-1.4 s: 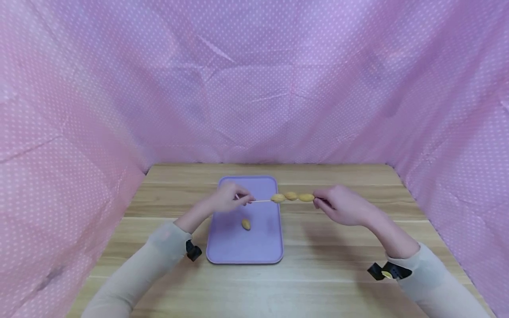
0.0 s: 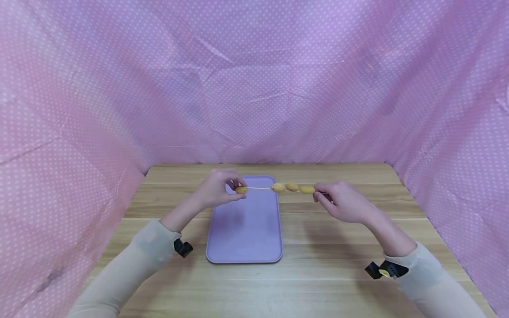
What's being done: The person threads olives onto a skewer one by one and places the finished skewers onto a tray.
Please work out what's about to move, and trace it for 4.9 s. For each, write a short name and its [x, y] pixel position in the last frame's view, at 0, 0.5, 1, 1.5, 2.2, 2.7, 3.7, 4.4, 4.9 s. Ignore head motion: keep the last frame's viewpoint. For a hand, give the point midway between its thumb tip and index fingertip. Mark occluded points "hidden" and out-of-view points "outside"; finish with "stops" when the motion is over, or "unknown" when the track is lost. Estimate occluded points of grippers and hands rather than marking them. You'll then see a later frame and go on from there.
wooden skewer with olives: [294, 188] [293, 190] [292, 189] [290, 189] [289, 191] [286, 190] [282, 191] [281, 197] [285, 183]
yellow olive: [278, 187] [277, 189] [276, 189] [273, 190] [272, 191] [269, 191] [265, 192] [264, 197] [272, 178]
yellow olive: [241, 190] [242, 189] [245, 189] [246, 189] [248, 192] [249, 192] [252, 192] [252, 195] [261, 172]
left hand: [243, 193] [244, 194] [245, 192] [244, 193] [247, 195] [247, 194] [251, 195] [251, 198] [231, 184]
right hand: [316, 200] [314, 202] [314, 202] [311, 201] [310, 202] [307, 201] [302, 202] [301, 210] [304, 203]

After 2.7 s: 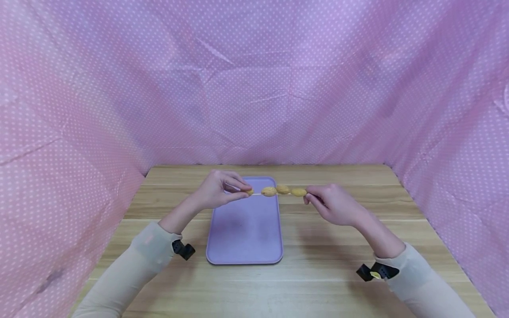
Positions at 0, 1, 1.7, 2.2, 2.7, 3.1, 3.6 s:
wooden skewer with olives: [285, 191] [281, 191] [280, 198] [284, 184] [286, 181] [271, 194] [256, 202]
yellow olive: [269, 192] [264, 192] [263, 197] [272, 178] [277, 169] [266, 183] [255, 191]
yellow olive: [248, 192] [251, 192] [251, 195] [260, 172] [267, 163] [260, 176] [252, 184]
left hand: [247, 195] [251, 195] [250, 198] [231, 185] [210, 212] [209, 207] [208, 205]
right hand: [306, 202] [301, 203] [300, 211] [303, 204] [296, 203] [276, 214] [254, 221]

